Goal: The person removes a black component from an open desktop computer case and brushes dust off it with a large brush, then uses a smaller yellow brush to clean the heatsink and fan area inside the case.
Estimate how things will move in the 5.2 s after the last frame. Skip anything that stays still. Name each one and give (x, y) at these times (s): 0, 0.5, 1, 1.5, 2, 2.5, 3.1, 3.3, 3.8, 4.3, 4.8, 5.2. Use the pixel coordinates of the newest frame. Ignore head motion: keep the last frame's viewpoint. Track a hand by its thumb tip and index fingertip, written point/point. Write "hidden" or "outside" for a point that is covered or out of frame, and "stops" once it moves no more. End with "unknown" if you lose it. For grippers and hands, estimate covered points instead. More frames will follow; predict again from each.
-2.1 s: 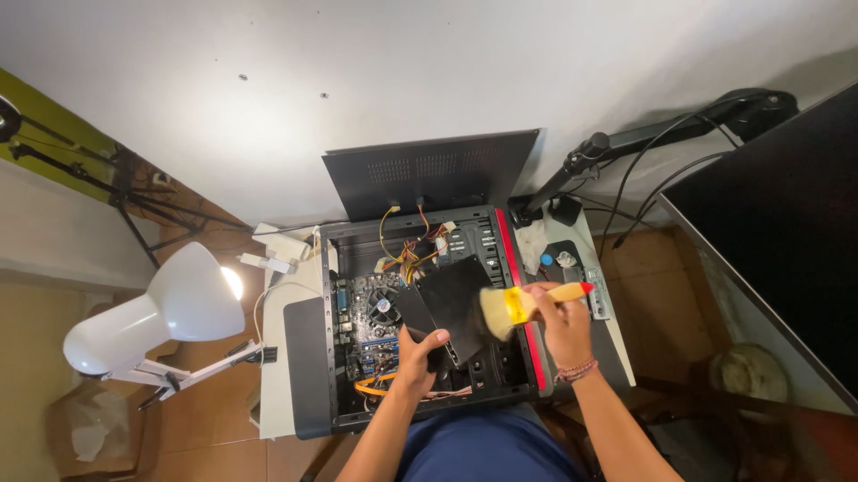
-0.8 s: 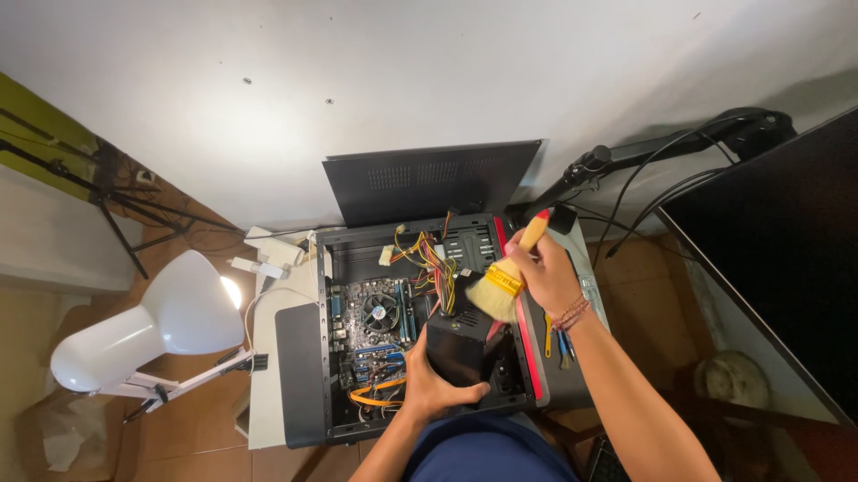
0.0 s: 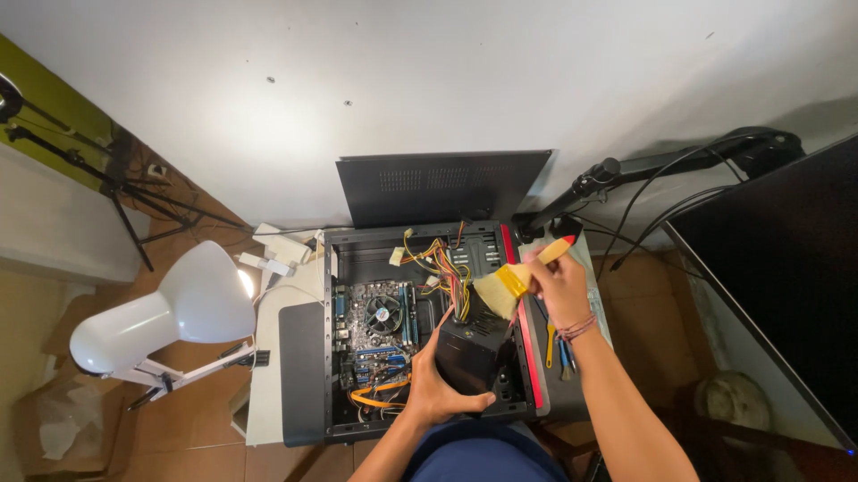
black power supply unit with cables: (472, 348) (471, 352) (469, 348) (473, 337) (477, 348) (483, 345) (486, 364) (488, 360) (481, 351) (484, 351) (476, 351) (449, 350)
large red-tipped paintbrush: (521, 273) (479, 294) (505, 288) (543, 249) (520, 275) (534, 267) (493, 292) (492, 276) (543, 284) (545, 288) (578, 280) (569, 314)
left hand: (491, 395)/(456, 307) (491, 392)/(461, 316) (491, 387)/(453, 307) (489, 388)/(449, 300) (493, 396)/(459, 305) (494, 401)/(463, 307) (497, 406)/(473, 326) (496, 412)/(468, 320) (494, 404)/(464, 310) (497, 401)/(475, 326) (484, 393)/(461, 344) (431, 383)/(409, 365)
right hand: (538, 252)/(540, 255) (495, 285)/(491, 283) (508, 271)/(504, 270) (547, 239)/(548, 241) (533, 253)/(529, 252) (533, 257)/(531, 257) (491, 274)/(489, 272) (497, 259)/(494, 259) (546, 268)/(545, 267) (557, 266)/(557, 266) (585, 269)/(583, 270) (579, 308)/(581, 306)

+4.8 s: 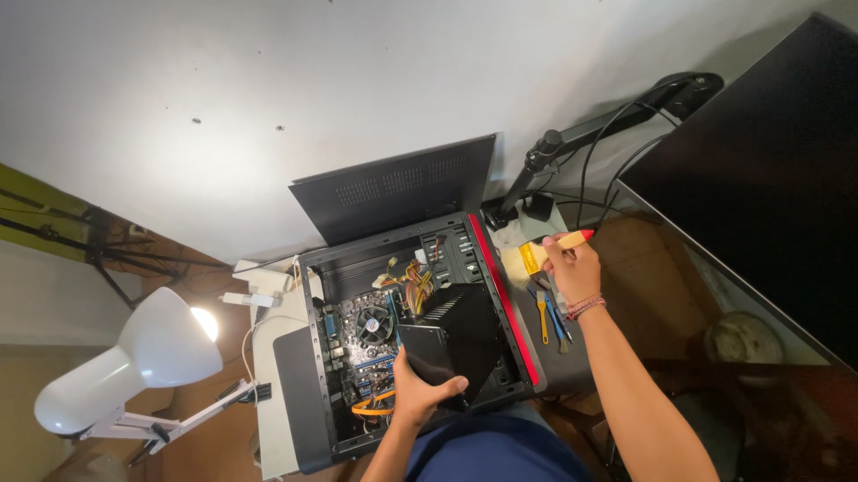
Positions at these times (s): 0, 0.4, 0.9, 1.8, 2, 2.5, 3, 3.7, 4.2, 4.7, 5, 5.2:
black power supply unit with cables: (452, 341) (434, 346) (459, 350) (466, 349) (472, 342) (480, 326) (439, 353) (443, 361) (454, 325) (432, 349) (427, 348) (424, 356)
large red-tipped paintbrush: (543, 252) (548, 287) (527, 305) (514, 307) (514, 307) (514, 307) (514, 307) hidden hidden hidden hidden hidden
small yellow brush: (543, 317) (543, 317) (540, 307) (535, 294) (530, 296) (540, 266) (519, 262) (511, 287) (504, 307) (501, 320) (511, 309) (464, 351)
left hand: (465, 380)/(438, 338) (420, 381)/(398, 369) (442, 385)/(424, 378) (465, 380)/(436, 377) (480, 373)/(444, 359) (505, 374)/(462, 320) (455, 420)/(409, 321) (430, 443)/(399, 334) (398, 356)/(375, 315) (397, 382)/(398, 336) (400, 383)/(390, 371) (399, 386)/(391, 370)
right hand: (548, 240)/(548, 241) (557, 279)/(559, 276) (520, 296)/(527, 286) (530, 305)/(541, 302) (533, 306)/(540, 308) (549, 280)/(553, 275) (509, 260)/(499, 249) (501, 324)/(463, 306) (492, 323)/(487, 295) (484, 329)/(492, 313) (531, 307)/(505, 298) (483, 332)/(449, 328)

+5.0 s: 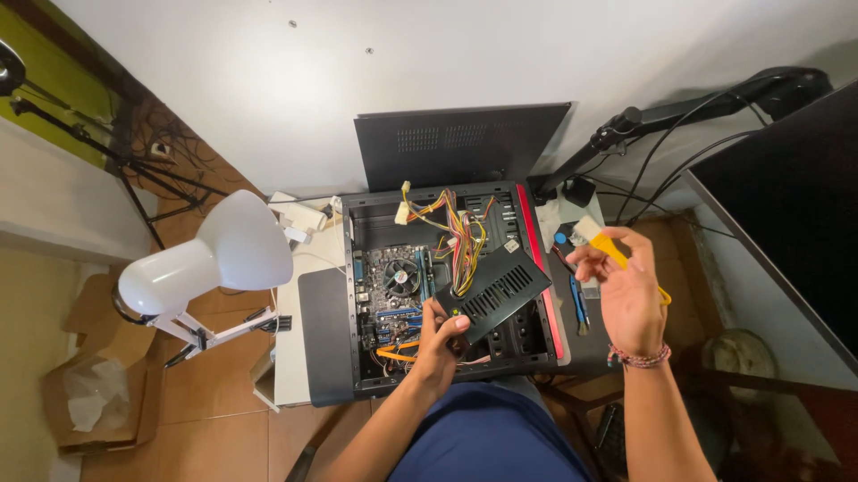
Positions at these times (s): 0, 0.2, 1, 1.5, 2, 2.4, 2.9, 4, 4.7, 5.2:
small yellow brush: (618, 256) (566, 289) (507, 304) (503, 302) (506, 299) (506, 293) (513, 286) (508, 293) (515, 301) (514, 301)
left hand: (462, 323)/(447, 312) (462, 324)/(450, 311) (459, 316)/(449, 293) (464, 319)/(451, 292) (462, 319)/(448, 294) (467, 319)/(451, 294) (458, 317)/(444, 307) (464, 323)/(446, 291) stops
right hand: (633, 258)/(602, 248) (586, 274)/(543, 268) (494, 306)/(493, 305) (494, 304)/(487, 303) (498, 302)/(494, 303) (495, 299)/(493, 301) (503, 288)/(499, 286) (498, 299)/(494, 297) (505, 301)/(501, 301) (506, 300)/(503, 301)

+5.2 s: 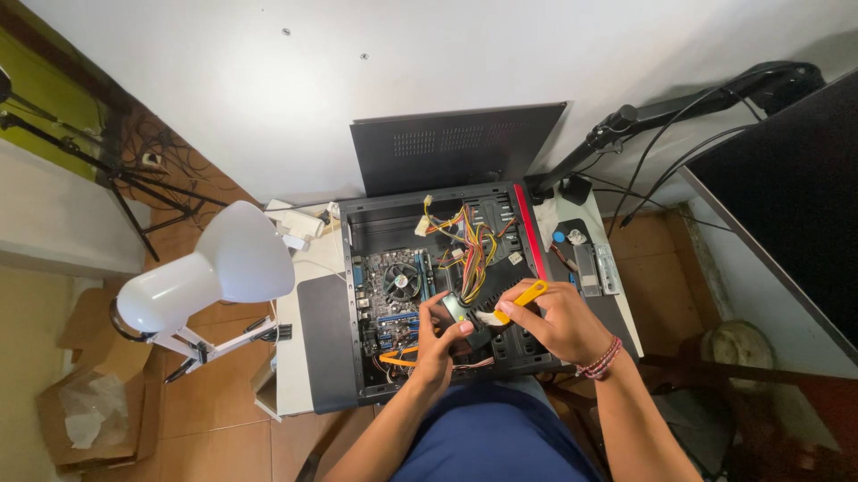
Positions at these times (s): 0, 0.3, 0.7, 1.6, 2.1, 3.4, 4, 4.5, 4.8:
small yellow brush: (515, 304) (524, 290) (521, 289) (524, 290) (524, 290) (521, 288) (529, 285) stops
right hand: (507, 304)/(504, 305) (514, 288)/(509, 287) (508, 294)/(506, 292) (513, 292)/(509, 291) (510, 290)/(507, 291) (508, 291)/(506, 288) (518, 281)/(514, 279) (517, 291)/(512, 287) (521, 287)/(517, 287)

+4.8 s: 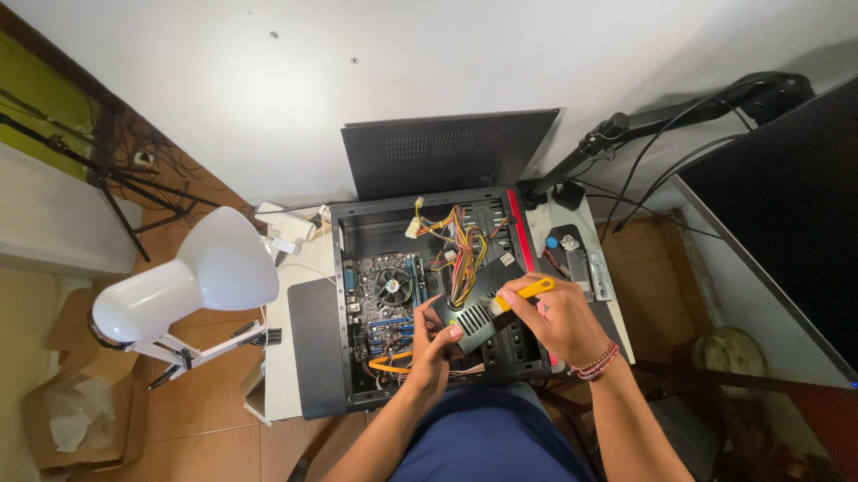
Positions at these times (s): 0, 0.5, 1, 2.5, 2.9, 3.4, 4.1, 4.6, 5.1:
small yellow brush: (517, 296) (542, 283) (531, 295) (534, 291) (545, 284) (537, 290) (539, 291) (540, 288) (538, 285)
right hand: (510, 295)/(506, 294) (532, 281)/(525, 285) (520, 294)/(516, 294) (524, 290)/(521, 290) (533, 283)/(529, 286) (528, 287)/(525, 286) (530, 289)/(527, 288) (532, 287)/(528, 284) (526, 286)/(522, 281)

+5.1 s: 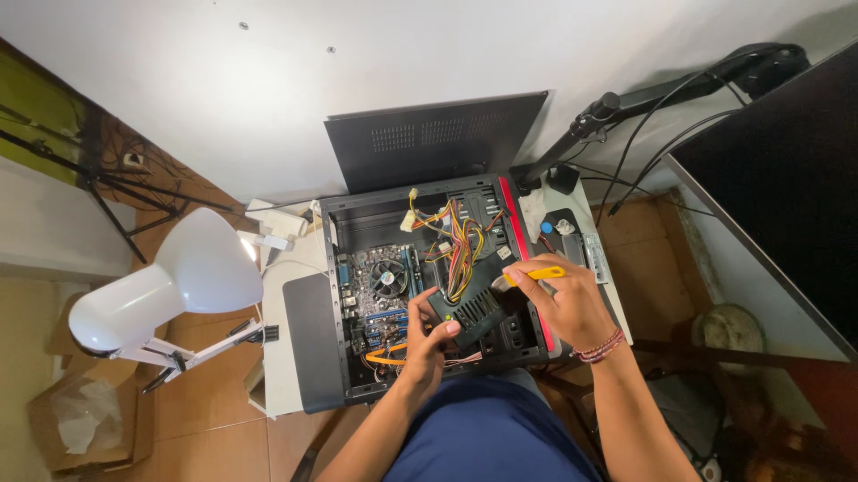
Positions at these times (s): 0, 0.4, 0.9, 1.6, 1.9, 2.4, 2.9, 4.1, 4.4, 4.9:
small yellow brush: (528, 276) (542, 270) (532, 271) (552, 265) (538, 275) (538, 272) (542, 272) (536, 271) (551, 263) (578, 247)
left hand: (454, 327)/(434, 292) (453, 325)/(436, 290) (453, 324)/(436, 291) (451, 326)/(438, 297) (452, 325)/(439, 296) (454, 329)/(437, 294) (453, 329)/(436, 293) (450, 313)/(440, 270) (453, 317)/(447, 273) (453, 317)/(446, 281)
right hand: (516, 278)/(512, 272) (531, 266)/(525, 264) (521, 272)/(517, 267) (541, 259)/(536, 257) (529, 273)/(526, 268) (526, 274)/(524, 271) (532, 272)/(526, 272) (519, 278)/(506, 266) (523, 258)/(512, 264) (592, 230)/(552, 237)

